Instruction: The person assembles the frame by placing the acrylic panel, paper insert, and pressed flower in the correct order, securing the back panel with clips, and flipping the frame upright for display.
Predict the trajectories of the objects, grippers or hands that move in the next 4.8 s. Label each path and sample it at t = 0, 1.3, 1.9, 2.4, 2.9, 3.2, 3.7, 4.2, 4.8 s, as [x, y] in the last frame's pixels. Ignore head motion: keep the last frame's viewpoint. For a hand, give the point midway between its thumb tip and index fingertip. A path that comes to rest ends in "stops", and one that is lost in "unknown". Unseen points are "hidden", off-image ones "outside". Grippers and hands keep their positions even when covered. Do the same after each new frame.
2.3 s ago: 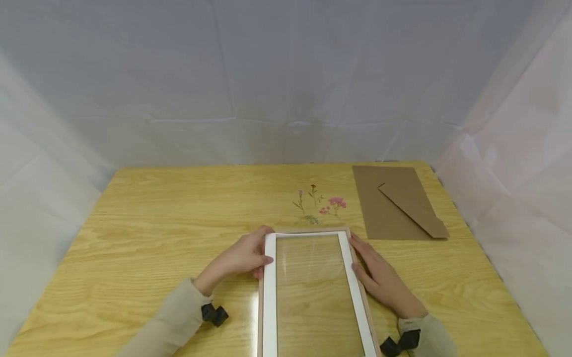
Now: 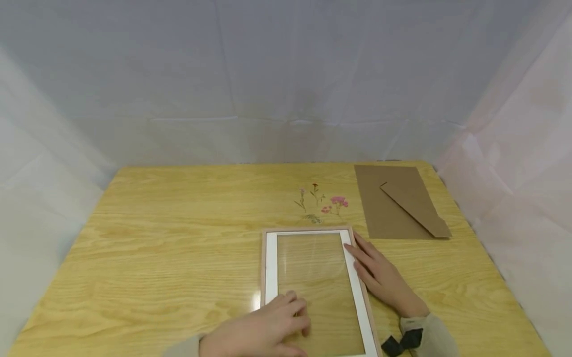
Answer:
left hand: [301, 338] [314, 351] [287, 352] [277, 353] [273, 348] [272, 353] [270, 348] [262, 344] [259, 349]

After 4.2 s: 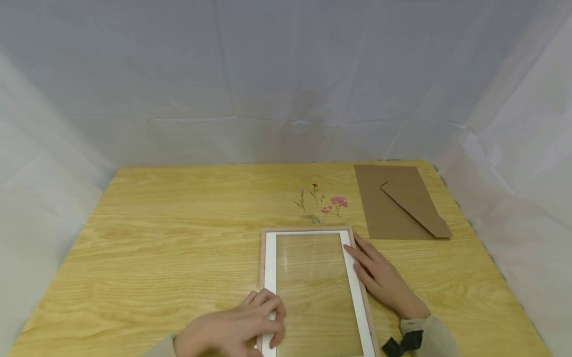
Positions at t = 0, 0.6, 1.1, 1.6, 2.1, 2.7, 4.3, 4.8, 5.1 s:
left hand: [262, 345] [258, 350] [268, 354] [273, 354] outside outside [332, 332] [268, 278] [263, 280]

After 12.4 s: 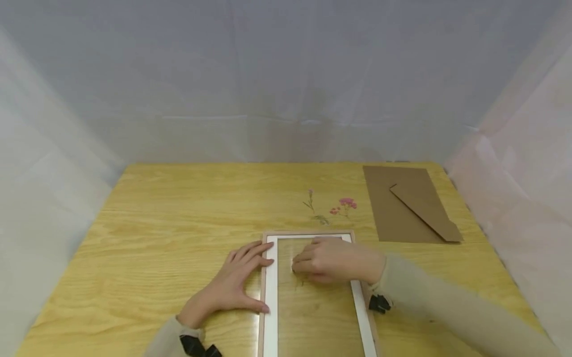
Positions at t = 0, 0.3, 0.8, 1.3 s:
right hand: [293, 269] [299, 290] [298, 284] unknown

